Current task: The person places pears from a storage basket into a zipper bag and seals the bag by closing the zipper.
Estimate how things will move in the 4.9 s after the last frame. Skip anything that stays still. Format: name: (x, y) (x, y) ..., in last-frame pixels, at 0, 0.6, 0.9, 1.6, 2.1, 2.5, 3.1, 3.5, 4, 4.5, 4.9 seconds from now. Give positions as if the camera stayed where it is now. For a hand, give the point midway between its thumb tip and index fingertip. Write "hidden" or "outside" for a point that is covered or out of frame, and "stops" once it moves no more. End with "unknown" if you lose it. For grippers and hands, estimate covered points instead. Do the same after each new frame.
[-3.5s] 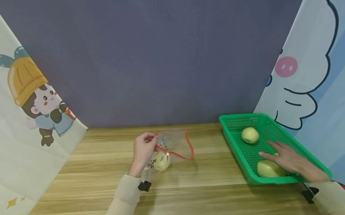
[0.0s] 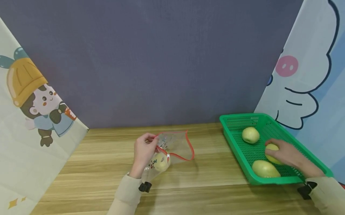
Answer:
yellow pear: (274, 153) (269, 150) (265, 149) (262, 147) (259, 144) (256, 141) (252, 139) (246, 132) (237, 129) (231, 128) (224, 128)
right hand: (268, 148) (262, 143) (260, 141) (257, 139) (255, 137) (252, 134) (249, 131) (242, 125) (234, 121) (226, 120) (220, 121)

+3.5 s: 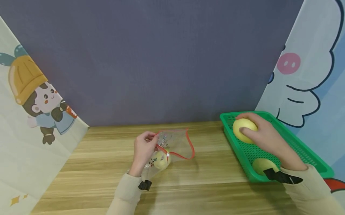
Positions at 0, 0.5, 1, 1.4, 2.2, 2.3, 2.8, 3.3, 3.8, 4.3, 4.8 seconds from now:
yellow pear: (245, 130) (237, 127) (230, 126) (223, 126) (209, 129) (208, 130) (202, 133) (195, 137) (188, 141) (183, 144) (181, 147)
right hand: (242, 123) (233, 119) (226, 118) (220, 119) (206, 124) (204, 125) (199, 128) (191, 133) (183, 139) (177, 144) (175, 147)

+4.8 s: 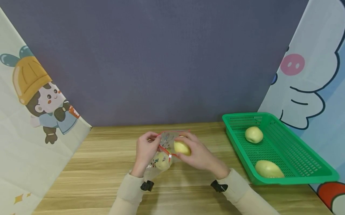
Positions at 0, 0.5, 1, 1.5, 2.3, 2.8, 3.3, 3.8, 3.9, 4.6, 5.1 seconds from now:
yellow pear: (182, 148) (175, 149) (174, 146) stops
right hand: (177, 148) (178, 148) (184, 145) (188, 143) (204, 138) (216, 136) (228, 137) (237, 137) (240, 138) (251, 142) (256, 147)

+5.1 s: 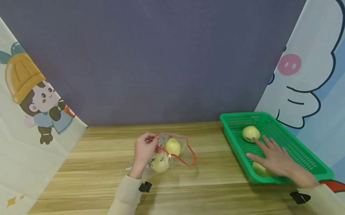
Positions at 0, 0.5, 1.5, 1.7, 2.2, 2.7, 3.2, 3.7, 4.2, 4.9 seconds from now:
oblong yellow pear: (264, 170) (264, 170) (261, 167) (261, 167) (262, 163) (261, 160) (259, 156) (257, 154) (253, 151) (244, 146)

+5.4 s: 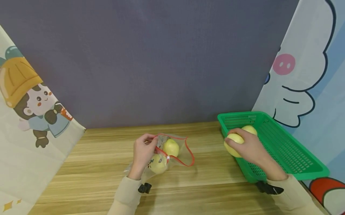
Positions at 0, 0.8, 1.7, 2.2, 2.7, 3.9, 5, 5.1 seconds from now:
oblong yellow pear: (234, 145) (224, 143) (207, 141) (198, 142) (191, 143) (179, 149) (176, 161) (176, 161)
right hand: (229, 137) (218, 135) (206, 134) (196, 136) (188, 138) (174, 148) (176, 145) (177, 144)

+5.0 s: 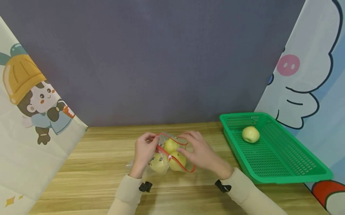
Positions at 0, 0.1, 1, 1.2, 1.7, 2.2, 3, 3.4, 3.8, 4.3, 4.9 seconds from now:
clear zipper bag with red seal: (168, 155) (168, 155) (168, 152) (168, 150) (167, 148) (167, 147) (170, 149) stops
yellow pear: (172, 146) (172, 146) (172, 145) (170, 143) (168, 141) (165, 140) stops
oblong yellow pear: (177, 161) (177, 161) (177, 159) (175, 158) (172, 156) (169, 155) stops
yellow pear: (159, 162) (159, 162) (158, 160) (157, 159) (155, 156) (152, 156) (151, 159) stops
left hand: (160, 138) (160, 138) (161, 130) (162, 128) (161, 124) (162, 124) (163, 131) (165, 132) stops
right hand: (178, 144) (179, 144) (196, 135) (201, 133) (208, 128) (218, 120) (225, 114) (229, 113) (233, 113) (235, 112) (237, 116)

